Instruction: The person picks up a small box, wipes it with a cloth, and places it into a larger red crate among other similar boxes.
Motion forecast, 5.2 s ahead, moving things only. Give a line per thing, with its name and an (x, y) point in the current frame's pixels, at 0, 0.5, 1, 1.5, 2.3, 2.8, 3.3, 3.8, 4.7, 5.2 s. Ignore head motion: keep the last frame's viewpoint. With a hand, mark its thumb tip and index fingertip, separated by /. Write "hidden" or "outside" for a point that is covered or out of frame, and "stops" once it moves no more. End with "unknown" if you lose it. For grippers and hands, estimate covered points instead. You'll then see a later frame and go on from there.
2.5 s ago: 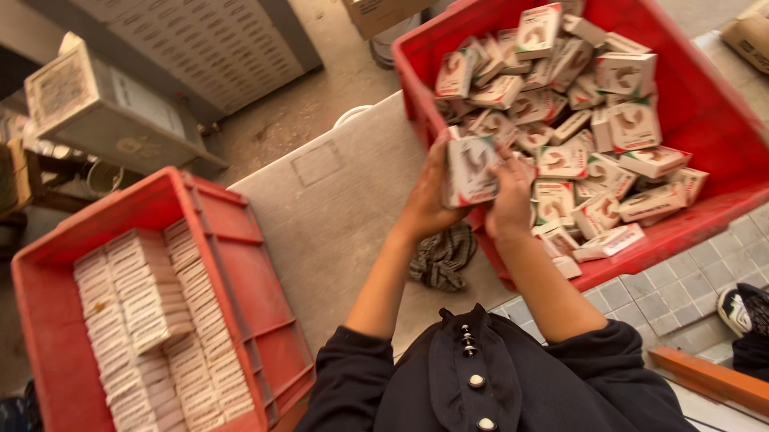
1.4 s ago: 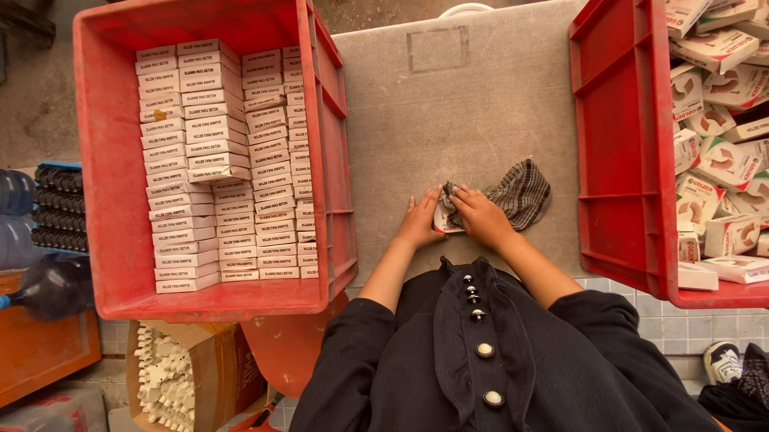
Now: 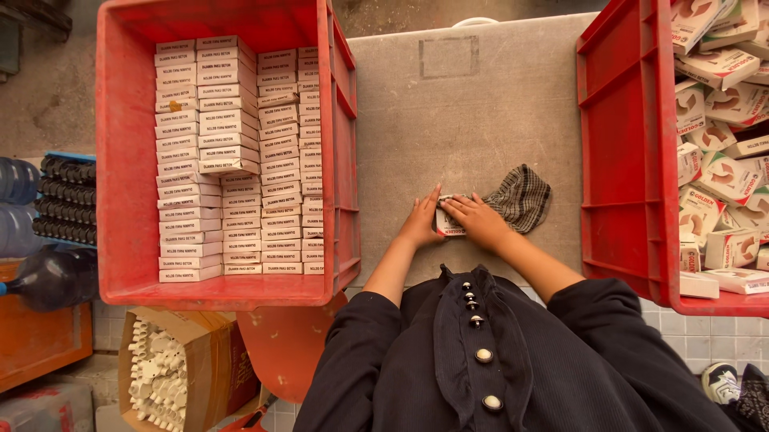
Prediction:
dark checkered cloth: (517, 200) (518, 200) (515, 204) (516, 201) (519, 198) (520, 196) (522, 196) (509, 193) (500, 194) (509, 189)
right hand: (474, 221)/(442, 204) (470, 216)/(446, 196) (461, 223)/(437, 203) (465, 219)/(437, 204) (467, 214)/(435, 197) (482, 217)/(448, 201) (490, 216)/(469, 209) (476, 208)/(451, 203) (472, 234)/(453, 230) (471, 200)/(450, 190)

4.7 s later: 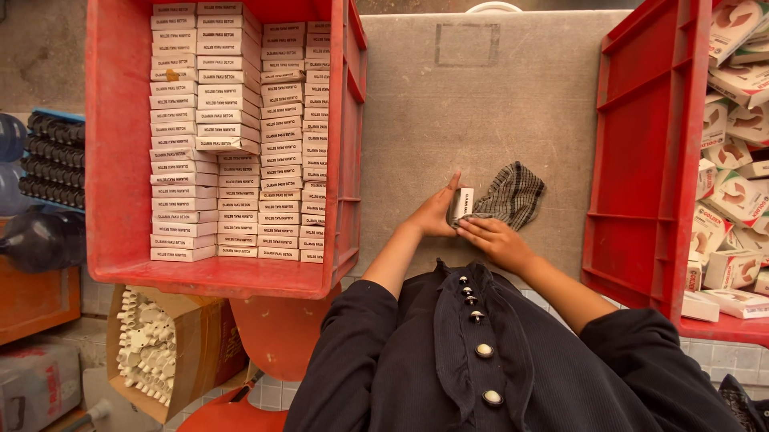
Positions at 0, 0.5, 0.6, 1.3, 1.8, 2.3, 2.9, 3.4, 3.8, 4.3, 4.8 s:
small white printed box: (463, 205) (447, 210) (442, 212) (446, 206) (446, 205) (445, 208) (443, 210) (448, 202) (459, 210) stops
left hand: (459, 236)/(459, 171) (435, 236)/(450, 178) (436, 235)/(446, 177) (429, 233)/(439, 177) (429, 232)/(437, 177) (430, 233)/(436, 177) (432, 233)/(435, 175) (444, 232)/(441, 170) (453, 235)/(456, 169) stops
right hand: (475, 235)/(456, 230) (476, 199)/(457, 188) (466, 211)/(449, 196) (468, 241)/(438, 231) (458, 239)/(431, 222) (450, 225)/(429, 209) (443, 209)/(436, 189) (478, 224)/(459, 221) (464, 199)/(451, 193) (474, 220)/(452, 216) (479, 221)/(454, 213)

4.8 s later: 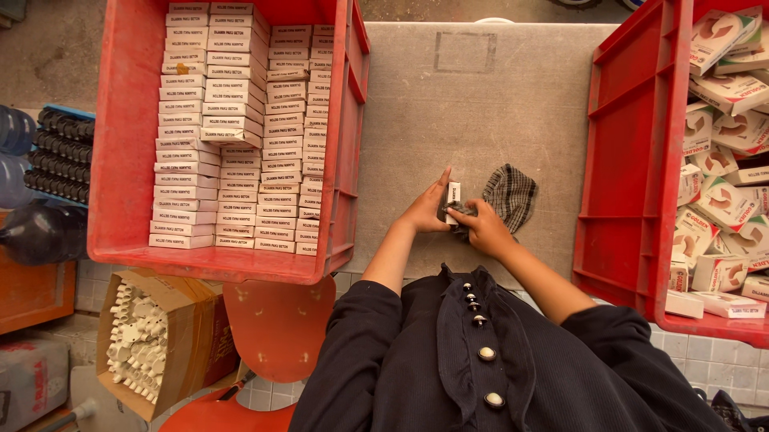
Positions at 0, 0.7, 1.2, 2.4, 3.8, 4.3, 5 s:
small white printed box: (453, 203) (452, 203) (459, 204) (444, 217) (198, 143) (224, 150) (227, 150)
dark checkered cloth: (507, 198) (507, 198) (503, 203) (506, 203) (464, 214) stops
left hand: (446, 230)/(447, 167) (447, 232)/(450, 168) (455, 233)/(453, 171) (443, 241)/(433, 184) (211, 136)/(194, 141) (236, 143)/(248, 156) (233, 142)/(250, 160)
right hand: (472, 220)/(448, 211) (470, 211)/(447, 202) (491, 204)/(476, 187) (459, 207)/(441, 196) (193, 121)/(224, 124) (217, 131)/(248, 129) (220, 158)/(247, 133)

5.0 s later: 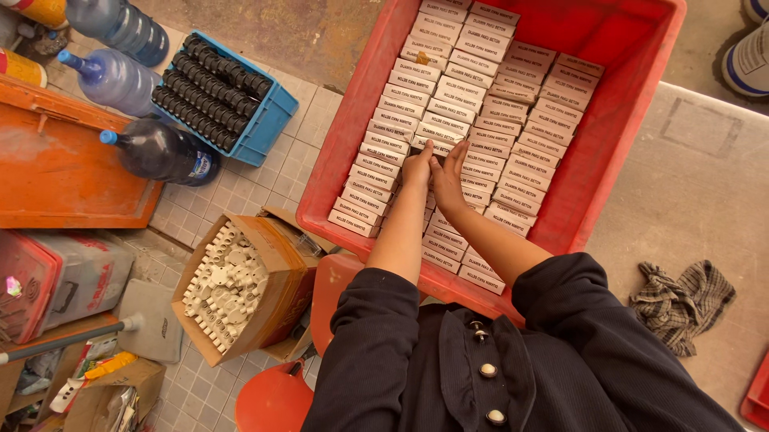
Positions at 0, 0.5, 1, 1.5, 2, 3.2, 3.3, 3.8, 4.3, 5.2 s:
small white printed box: (433, 150) (437, 152) (435, 154) (434, 155) (433, 160) (436, 157) (434, 154) (433, 155) (432, 168) (439, 167)
left hand: (433, 142)/(436, 162) (423, 132)/(425, 152) (424, 136)/(420, 155) (428, 139)/(425, 159) (472, 160)/(454, 161) (425, 140)/(421, 146) (434, 143)/(428, 151) (430, 146)/(413, 157) (435, 156)/(409, 163) (436, 157)/(437, 159)
right hand: (431, 158)/(461, 140) (464, 148)/(483, 155) (460, 154)/(470, 156) (472, 154)/(480, 163) (497, 163)/(500, 173) (456, 156)/(457, 161) (457, 154)/(458, 157) (454, 167)/(458, 152) (446, 160)/(461, 161) (456, 168)/(454, 155)

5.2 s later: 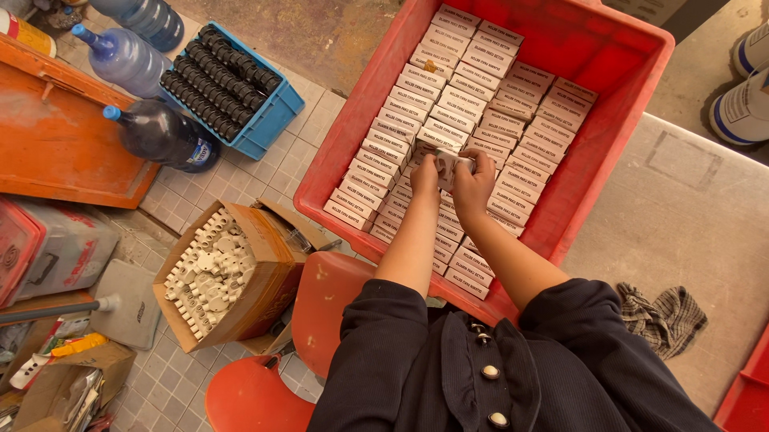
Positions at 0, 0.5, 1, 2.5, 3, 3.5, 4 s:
small white printed box: (445, 164) (440, 160) (435, 152) (434, 157) stops
left hand: (442, 158)/(441, 161) (434, 149)/(417, 150) (432, 150)/(419, 163) (436, 156)/(422, 161) (428, 151)/(414, 156) (417, 153)/(412, 160) (418, 149)/(415, 161)
right hand: (460, 169)/(460, 155) (448, 180)/(480, 155) (448, 174)/(456, 166) (440, 169)/(446, 155) (448, 159)/(467, 170) (462, 134)/(444, 139) (474, 149)/(473, 159)

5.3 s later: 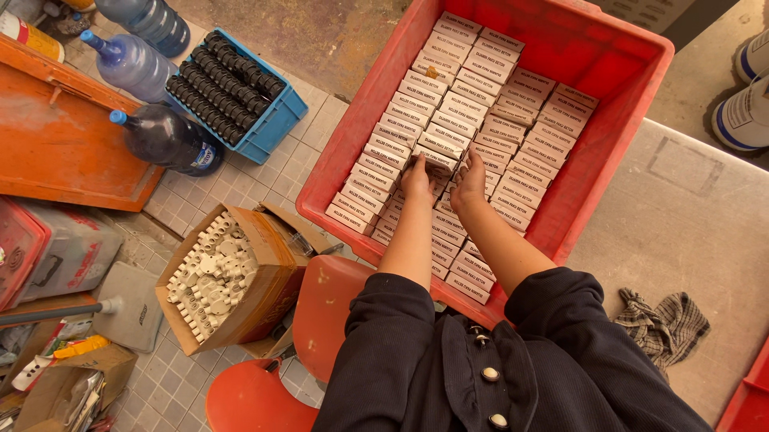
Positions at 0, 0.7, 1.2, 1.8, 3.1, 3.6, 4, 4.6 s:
small white printed box: hidden hidden hidden outside outside outside (633, 316) (610, 312)
left hand: (422, 151)/(415, 163) (417, 152)/(412, 174) (559, 156)/(545, 152) outside outside outside (582, 332)/(628, 282) (574, 330)/(603, 275)
right hand: (473, 147)/(470, 159) (489, 151)/(491, 164) (643, 158)/(631, 152) outside outside (766, 343)/outside (646, 306)/(661, 300) (596, 318)/(589, 289)

